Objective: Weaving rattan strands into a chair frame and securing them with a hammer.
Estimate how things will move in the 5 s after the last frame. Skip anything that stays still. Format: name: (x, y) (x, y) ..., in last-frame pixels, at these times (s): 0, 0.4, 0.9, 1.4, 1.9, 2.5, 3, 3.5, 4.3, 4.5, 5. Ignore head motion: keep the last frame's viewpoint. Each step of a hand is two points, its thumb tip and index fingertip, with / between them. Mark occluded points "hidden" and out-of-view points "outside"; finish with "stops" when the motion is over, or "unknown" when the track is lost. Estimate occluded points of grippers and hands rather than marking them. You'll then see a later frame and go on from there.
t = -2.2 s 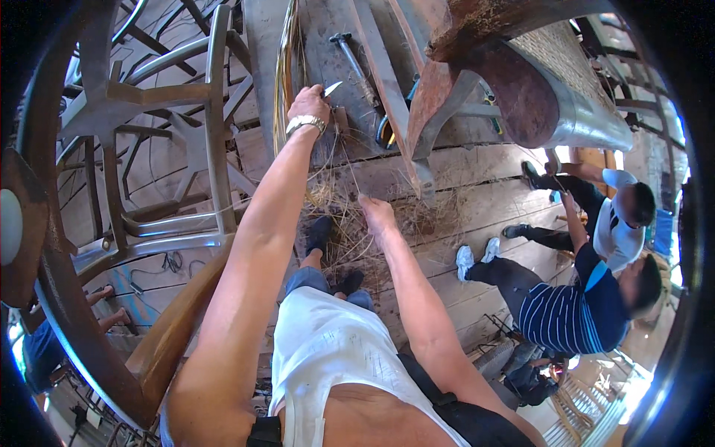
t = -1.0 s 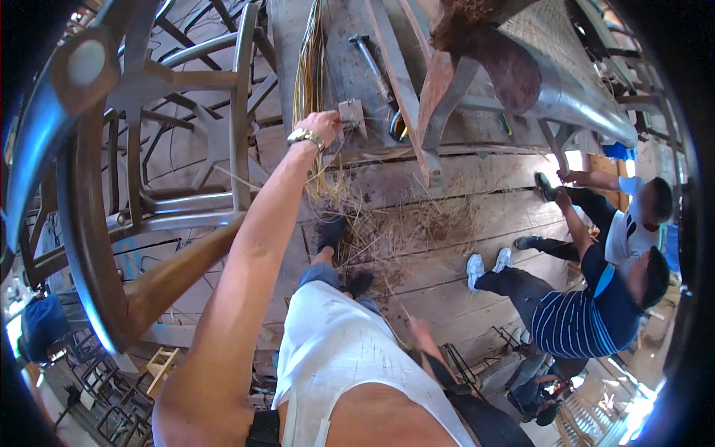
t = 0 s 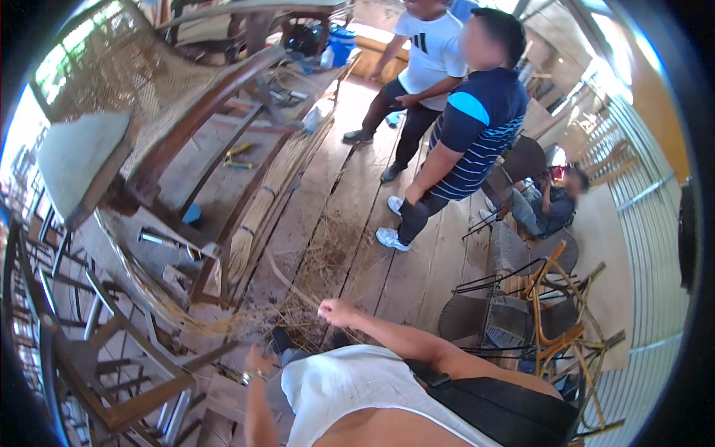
small knife: hidden hidden hidden (227, 375) (285, 344) (196, 373) (289, 346) (248, 386) (193, 331) (180, 316) (153, 277)
thin rattan strand: (296, 291) (288, 351) (330, 332) (292, 336) (301, 313) (319, 335) (327, 334) (335, 332) (398, 300) (342, 290) (168, 245)
left hand: (268, 362)/(254, 352) (278, 371)/(274, 372) (252, 406)/(239, 404) (240, 381)/(235, 384) (294, 344)/(295, 347) (211, 366)/(212, 367) (295, 350)/(297, 341) (243, 384)/(239, 384) (178, 321)/(176, 319) (108, 268)/(106, 270) (150, 278)/(162, 278)
right hand: (311, 315)/(313, 317) (310, 336)/(311, 334) (357, 314)/(358, 311) (354, 296)/(354, 293) (331, 311)/(329, 313) (418, 286)/(421, 286) (334, 299)/(328, 284) (422, 288)/(425, 284) (411, 313)/(415, 314) (403, 311)/(408, 312) (177, 272)/(179, 277)

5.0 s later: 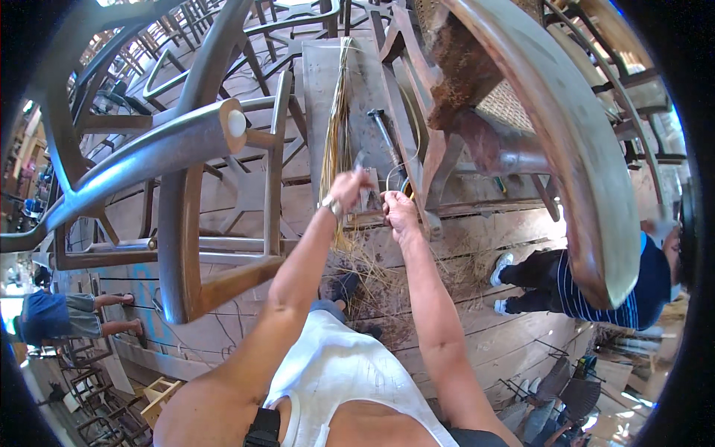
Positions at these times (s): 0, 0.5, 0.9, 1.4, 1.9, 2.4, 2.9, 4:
small knife: (359, 165) (331, 118) (339, 169) (344, 154) (341, 160) (347, 184) (353, 182) (361, 189)
thin rattan strand: (402, 165) (364, 195) (364, 179) (360, 164) (359, 163) (360, 158) (359, 155) (366, 166)
left hand: (357, 164)/(363, 175) (356, 126)/(355, 122) (354, 167)/(350, 176) (363, 160)/(358, 157) (354, 160)/(346, 159) (345, 187)/(340, 186) (357, 188)/(348, 188) (355, 190)/(354, 190)
right hand: (382, 190)/(379, 195) (375, 221)/(371, 226) (374, 208)/(372, 215) (374, 206)/(372, 213) (376, 211)/(379, 217) (372, 208)/(376, 212) (369, 208)/(372, 211) (379, 221)/(378, 229)

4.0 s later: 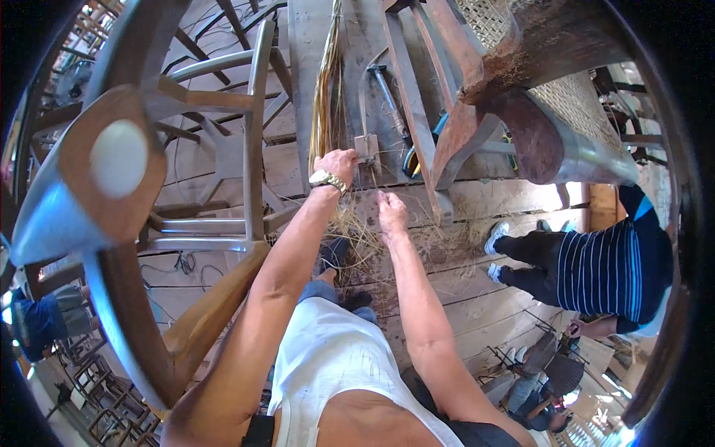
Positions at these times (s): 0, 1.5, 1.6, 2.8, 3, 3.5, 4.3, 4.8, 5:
small knife: (360, 160) (359, 158) (359, 159) (358, 160) (355, 156) (347, 163) (406, 158) (349, 275) hidden
thin rattan strand: (365, 132) (360, 128) (360, 129) (380, 243) (371, 209) (370, 265) (376, 284) (375, 288) (378, 291)
left hand: (354, 161)/(352, 160) (351, 158)/(351, 154) (353, 158)/(352, 154) (352, 160)/(353, 154) (352, 158)/(351, 153) (352, 174)/(342, 173) (396, 166)/(387, 165) (353, 284)/(349, 289) (240, 301)/(237, 300)
right hand: (379, 196)/(377, 203) (372, 180)/(369, 191) (375, 185)/(374, 193) (397, 306)/(401, 310) (394, 255)/(396, 261) (395, 299)/(394, 298) (398, 307)/(399, 307) (405, 283)/(403, 277) (520, 267)/(521, 268)

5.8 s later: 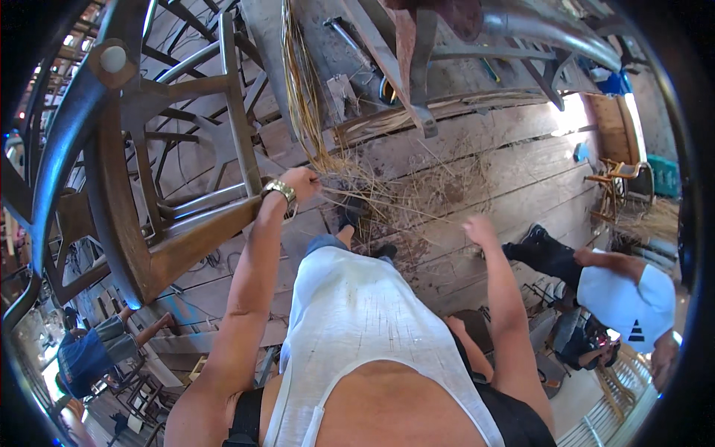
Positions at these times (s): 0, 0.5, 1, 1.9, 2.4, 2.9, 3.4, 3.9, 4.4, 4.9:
small knife: hidden hidden (332, 87) (316, 101) (317, 120) (322, 89) (318, 76) (325, 80) (323, 85) (316, 82)
thin rattan strand: (391, 206) (352, 58) (300, 46) (314, 60) (310, 75) (313, 66) (309, 63) (307, 61) (307, 63) (316, 69)
left hand: (316, 186)/(313, 184) outside (343, 89)/(342, 92) (316, 102)/(314, 111) (319, 125)/(315, 128) (327, 93)/(324, 97) (314, 70)/(326, 79) (310, 64)/(340, 77) (299, 66)/(336, 73) (312, 84)/(319, 85)
right hand: (462, 226)/(466, 225) (367, 126)/(367, 134) (348, 107)/(346, 116) (354, 114)/(360, 117) (355, 116)/(361, 117) (357, 108)/(361, 109) (351, 107)/(356, 106) (352, 112)/(357, 110) (352, 112)/(356, 110) (356, 122)/(361, 123)

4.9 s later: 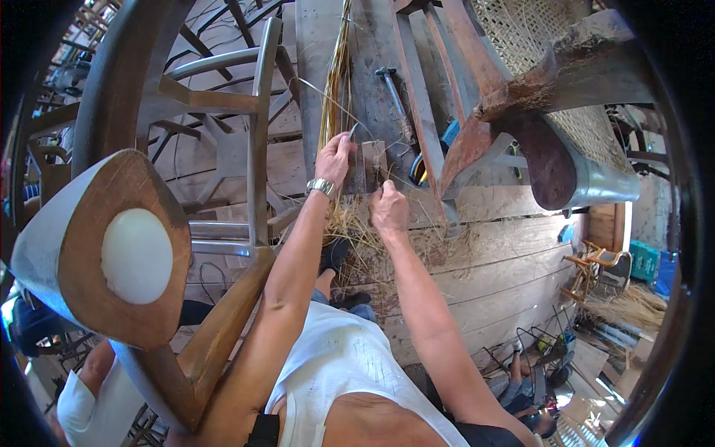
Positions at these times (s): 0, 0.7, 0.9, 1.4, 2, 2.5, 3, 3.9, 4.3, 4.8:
small knife: (351, 134) (366, 165) (367, 161) (369, 159) (364, 163) (361, 145) (390, 222) (428, 347) (493, 342) (552, 331)
thin rattan strand: (355, 118) (357, 123) (361, 125) (383, 207) (377, 200) (418, 334) (424, 335) (442, 338) (453, 352) (524, 401)
left hand: (347, 136)/(352, 137) (360, 163)/(361, 160) (361, 163)/(358, 159) (359, 160)/(360, 155) (359, 163)/(360, 157) (369, 152)/(353, 150) (388, 158)/(382, 125) (422, 347)/(434, 330) (374, 261)/(365, 259) (445, 235)/(448, 214)
right hand: (379, 190)/(383, 191) (375, 191)/(376, 196) (379, 190)/(379, 198) (398, 303)/(402, 303) (396, 275)/(400, 276) (439, 388)/(437, 394) (402, 387)/(398, 393) (435, 352)/(434, 348) (484, 397)/(484, 398) (544, 389)/(541, 386)

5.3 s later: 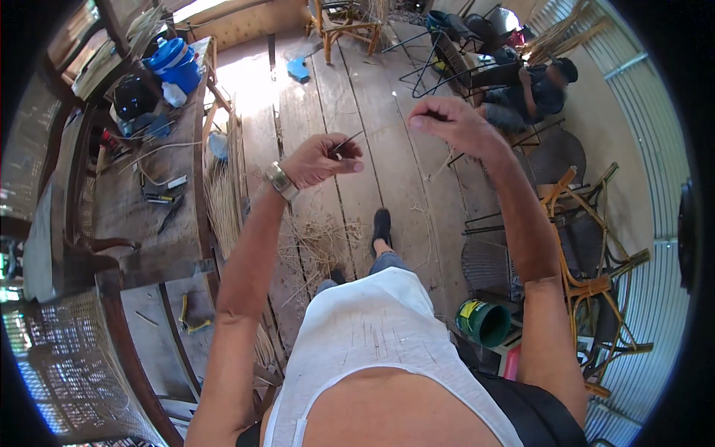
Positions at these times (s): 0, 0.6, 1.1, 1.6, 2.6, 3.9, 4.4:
small knife: (345, 143) outside outside outside hidden hidden hidden
thin rattan strand: (447, 156) (454, 24) outside outside outside hidden hidden
left hand: (352, 160)/(350, 152) outside outside outside (284, 87)/(291, 91) (328, 98)/(338, 107) (332, 134)/(342, 144)
right hand: (423, 124)/(421, 124) (462, 37)/(460, 43) outside outside outside outside (319, 61)/(316, 64)

